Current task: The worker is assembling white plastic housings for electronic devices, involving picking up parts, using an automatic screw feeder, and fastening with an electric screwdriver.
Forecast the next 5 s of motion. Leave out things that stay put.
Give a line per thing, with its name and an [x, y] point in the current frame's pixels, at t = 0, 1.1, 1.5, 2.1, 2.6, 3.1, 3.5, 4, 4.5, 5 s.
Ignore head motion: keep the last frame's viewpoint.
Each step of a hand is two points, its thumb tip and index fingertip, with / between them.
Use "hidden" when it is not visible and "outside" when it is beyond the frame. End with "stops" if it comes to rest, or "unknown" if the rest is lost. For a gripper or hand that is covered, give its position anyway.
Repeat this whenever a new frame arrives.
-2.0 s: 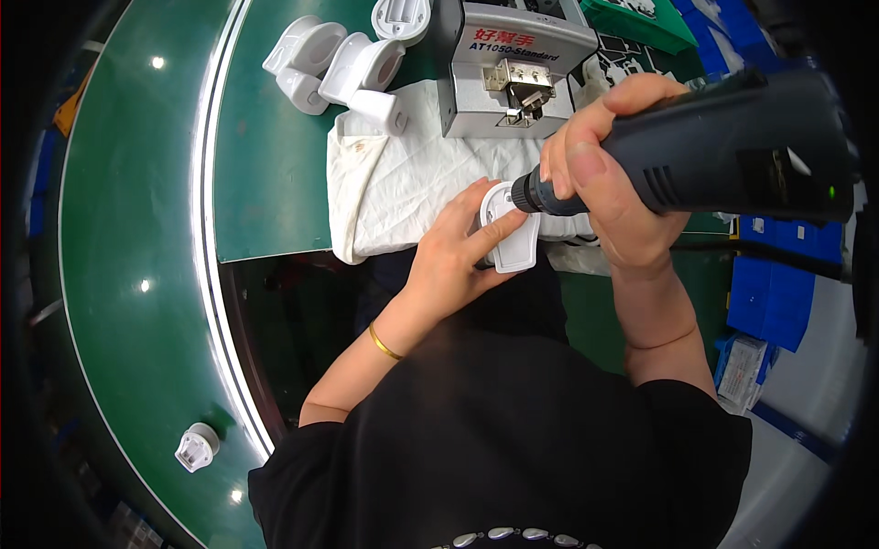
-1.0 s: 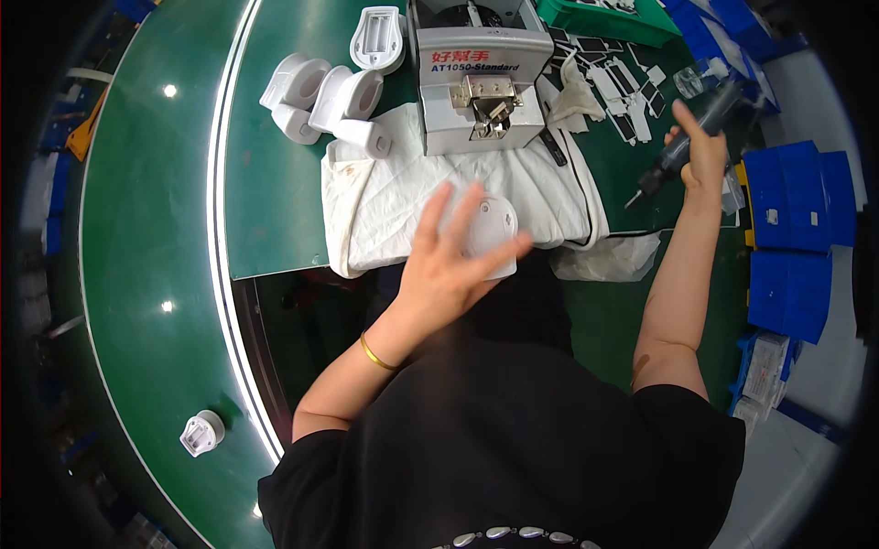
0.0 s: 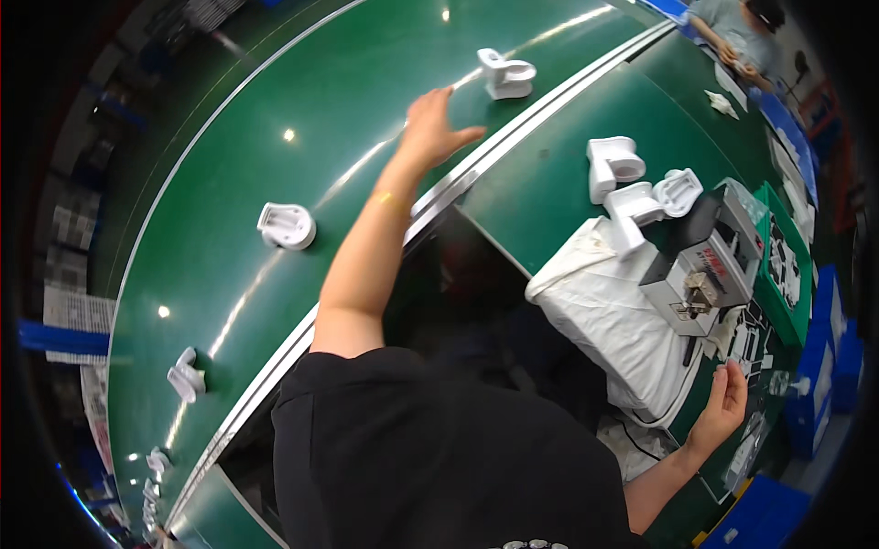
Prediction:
black electric screwdriver: hidden [742, 411] [742, 411] [742, 411] [742, 411] [742, 411] [726, 415] [784, 309] [782, 295] [764, 363]
white plastic housing: [286, 226] [670, 366] [665, 361] [651, 377] [662, 385] [657, 383] [645, 366] [629, 365] stops
white battery cover: hidden [735, 334] [739, 355] [651, 385] [637, 392] [637, 383] [627, 368] [617, 372] stops
left hand: [477, 134]/[446, 88] [630, 405]/[665, 322] [629, 396]/[666, 322] [620, 399]/[660, 340] [641, 388]/[668, 337] [613, 413]/[667, 338] [609, 394]/[650, 319] [598, 395]/[644, 369] stops
right hand: [721, 373]/[730, 360] [731, 339]/[738, 342] [736, 355]/[758, 333] [660, 384]/[672, 368] [653, 389]/[692, 351] [692, 382]/[715, 358] [736, 400]/[743, 401] [776, 311]/[798, 296] [782, 294]/[802, 263] [736, 358]/[775, 329]

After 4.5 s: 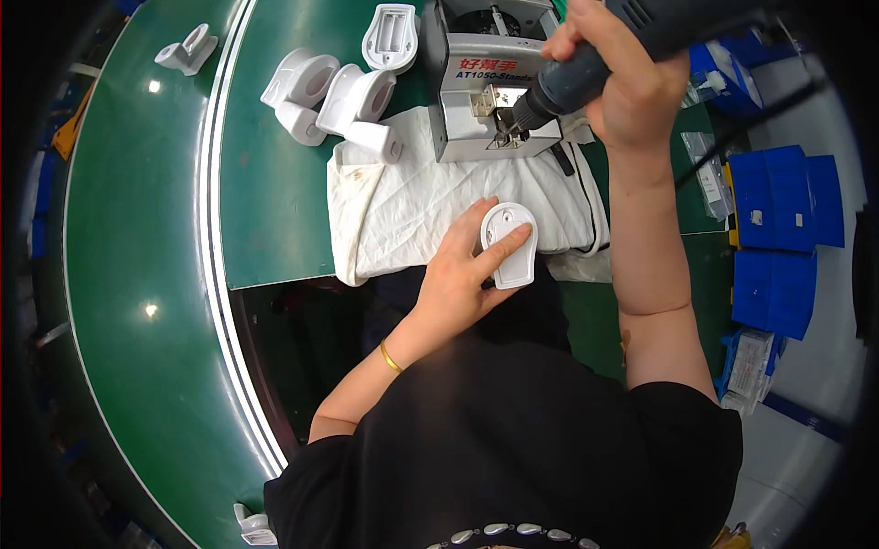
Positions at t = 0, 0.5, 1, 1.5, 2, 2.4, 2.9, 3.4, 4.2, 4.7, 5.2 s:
black electric screwdriver: [625, 41] [664, 211] [629, 223] [641, 194] [787, 221] [681, 155] [690, 161] stops
white plastic housing: [508, 244] [506, 245] [506, 247] [504, 245] [515, 247] [515, 249] [147, 145] [160, 105] stops
white plastic housing: [298, 93] [298, 93] [298, 93] [298, 93] [298, 93] [298, 93] [298, 93] [298, 93] [529, 256] [527, 243] [536, 255]
white battery cover: hidden hidden hidden hidden hidden hidden hidden hidden hidden [625, 120] [558, 271]
left hand: [508, 281]/[527, 229] [507, 280]/[525, 230] [507, 281]/[523, 230] [504, 279]/[522, 229] [496, 277]/[532, 255] [429, 269]/[462, 247] [168, 156]/[153, 166] [294, 89]/[247, 73] [511, 299]/[524, 203] [538, 288]/[526, 190] [539, 297]/[532, 205]
right hand: [620, 31]/outside [616, 179]/[650, 87] [585, 189]/[619, 113] [555, 177]/[585, 123] [678, 107]/[679, 93] [658, 126]/[661, 128] [669, 123]/[685, 121] [623, 127]/[626, 112] [559, 241]/[528, 187] [629, 130]/[629, 123] [568, 263]/[565, 241]

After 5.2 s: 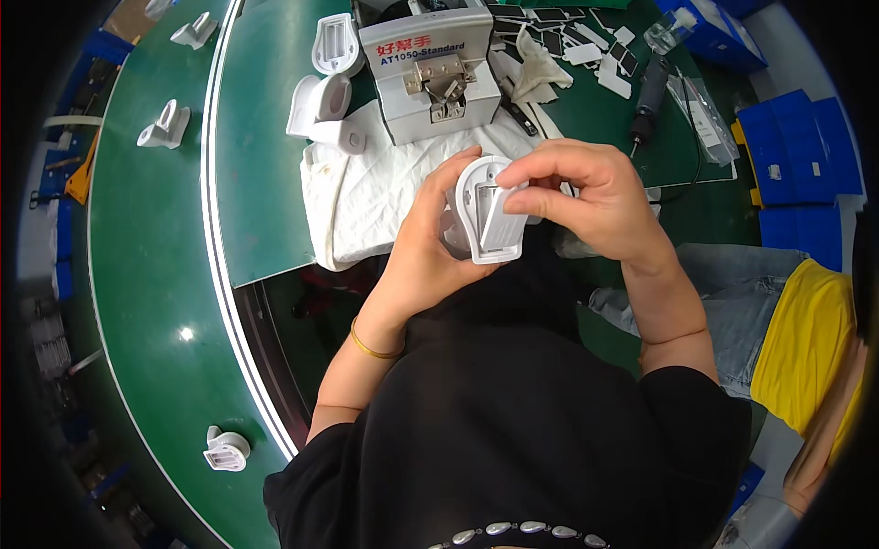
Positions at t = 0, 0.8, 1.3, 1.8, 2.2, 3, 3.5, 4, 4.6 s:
black electric screwdriver: [650, 99] [650, 99] [647, 100] [615, 34] outside [602, 57] [564, 72] [542, 65] [604, 46]
white plastic housing: [489, 209] [487, 214] [477, 217] [461, 214] [457, 198] [450, 196] [446, 207] [443, 202] [445, 194]
white battery cover: [504, 218] [493, 230] [481, 224] [471, 225] [476, 214] [475, 217] [480, 226] [482, 224] hidden
left hand: [504, 254]/[476, 160] [495, 232]/[461, 156] [497, 259]/[444, 163] [484, 252]/[480, 192] [486, 248]/[486, 187] [484, 246]/[484, 191] [485, 250]/[486, 197] [486, 250]/[486, 195] [483, 239]/[500, 201]
right hand: [514, 209]/[505, 185] [497, 213]/[503, 122] [634, 87]/[659, 90] [605, 12]/outside outside [482, 86]/[499, 20] [458, 113]/[478, 50] [436, 122]/[452, 65] [578, 18]/[574, 6]

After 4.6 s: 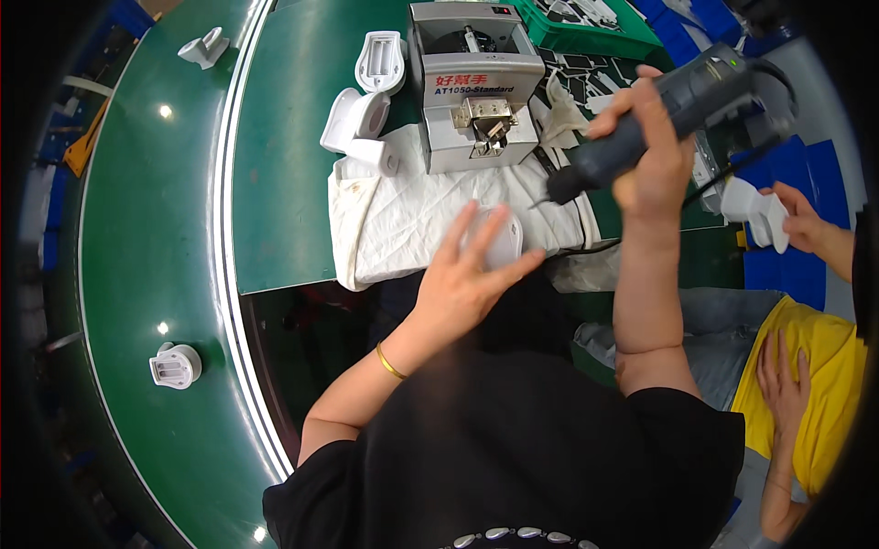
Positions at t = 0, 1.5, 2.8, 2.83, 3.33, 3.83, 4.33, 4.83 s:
black electric screwdriver: [648, 124] hidden [660, 162] [656, 159] [686, 167] [544, 95] [517, 100] [631, 185]
white plastic housing: [494, 239] [192, 151] stops
white plastic housing: [174, 365] [178, 280] [288, 176] stops
white plastic housing: [755, 213] [755, 213] [518, 277] [512, 278] [482, 267] [494, 267] [497, 263] [497, 260]
left hand: [499, 277]/[524, 245] [197, 277]/[155, 265] [525, 302]/[491, 228] [524, 303]/[492, 232] [498, 303]/[462, 229] [501, 299]/[504, 248] stops
right hand: [632, 94]/[627, 78] [580, 181]/[587, 187] [654, 135]/[670, 141] [650, 133]/[660, 142] [713, 142]/[697, 97] [526, 70]/outside [508, 33]/outside [633, 205]/[609, 65]

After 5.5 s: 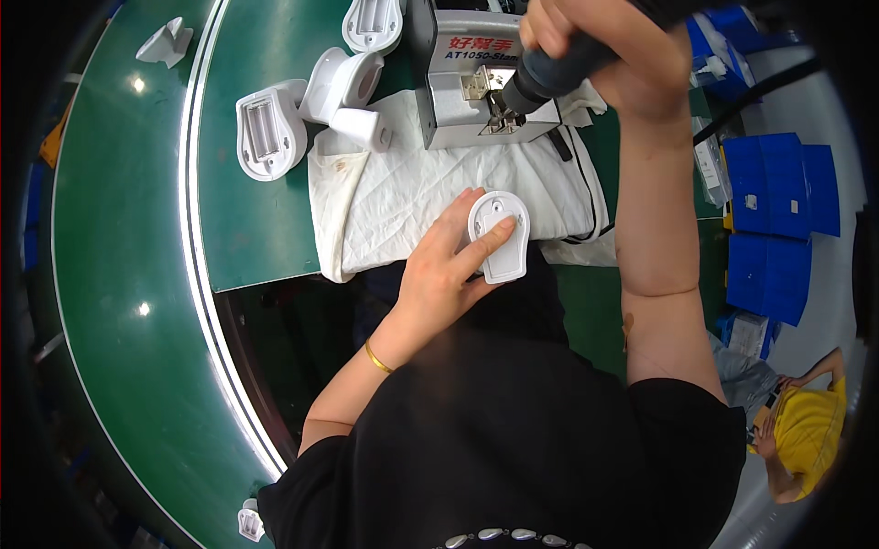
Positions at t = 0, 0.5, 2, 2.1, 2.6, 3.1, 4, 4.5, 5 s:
black electric screwdriver: [584, 41] [607, 60] [661, 175] [660, 171] [666, 145] [640, 150] [652, 152] [660, 153] [660, 153]
white plastic housing: [499, 237] [500, 236] [502, 236] [501, 234] [497, 238] [505, 239] [641, 202] [654, 195] [601, 197]
small off-white wiping cloth: [582, 103] [582, 103] [582, 103] [582, 103] [582, 103] [582, 103] [669, 175] [718, 88] [721, 90]
left hand: [489, 275]/[515, 222] [491, 275]/[517, 224] [491, 274]/[512, 223] [492, 273]/[513, 221] [498, 269]/[515, 224] [496, 273]/[501, 217] [648, 249]/[671, 152] [599, 245]/[618, 140] [585, 243]/[591, 137]
right hand: outside [632, 27]/outside [585, 170]/[605, 92] [597, 173]/[603, 79] [660, 113]/[664, 116] [646, 112]/[672, 108] [666, 148]/[664, 139] [725, 67]/[725, 66] [712, 72]/[717, 69]

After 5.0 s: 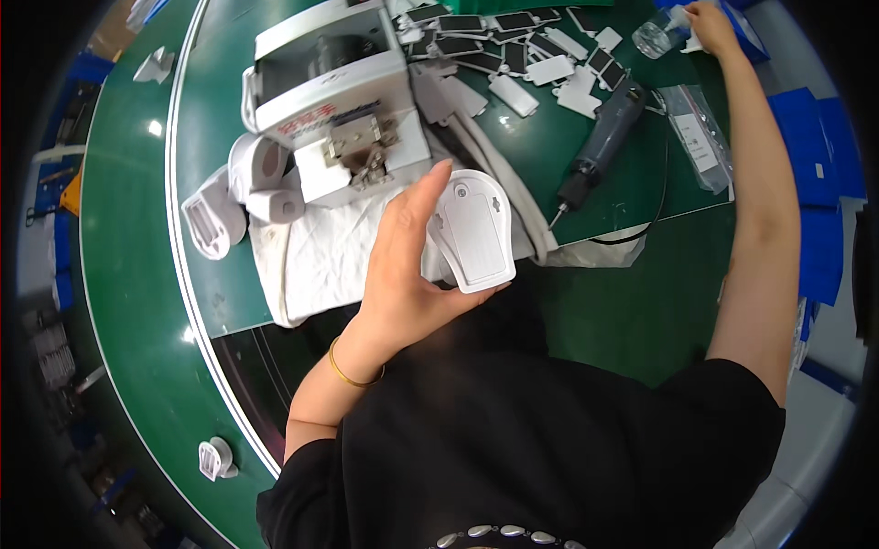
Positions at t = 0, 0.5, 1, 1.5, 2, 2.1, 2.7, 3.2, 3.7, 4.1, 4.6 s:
white plastic housing: [471, 231] [388, 284] [394, 286] [384, 300] [381, 330] [373, 332] [327, 336] [131, 262] [122, 264] stops
white plastic housing: [216, 458] [216, 458] [216, 458] [216, 458] [216, 458] [216, 458] [216, 458] [216, 458] [199, 457] [176, 436] [389, 268]
small off-white wiping cloth: [695, 37] [447, 286] [471, 274] [553, 161] [499, 254] [527, 175] [532, 102] stops
left hand: [489, 275]/[442, 165] [426, 303]/[360, 238] [423, 299]/[366, 240] [429, 308]/[328, 242] [418, 328]/[330, 270] [416, 329]/[312, 274] [338, 343]/[290, 330] [148, 254]/[136, 273] [222, 448]/[188, 432] [205, 385]/[189, 383] [419, 315]/[325, 241]
right hand: [679, 18]/[685, 12] [438, 325]/[413, 322] [458, 314]/[433, 312] [528, 124]/[516, 111] [445, 234]/[432, 229] [490, 155]/[476, 139] [391, 350]/[369, 299] [377, 348]/[346, 320] [371, 357]/[351, 342] [562, 40]/[564, 28] [555, 60]/[544, 30]

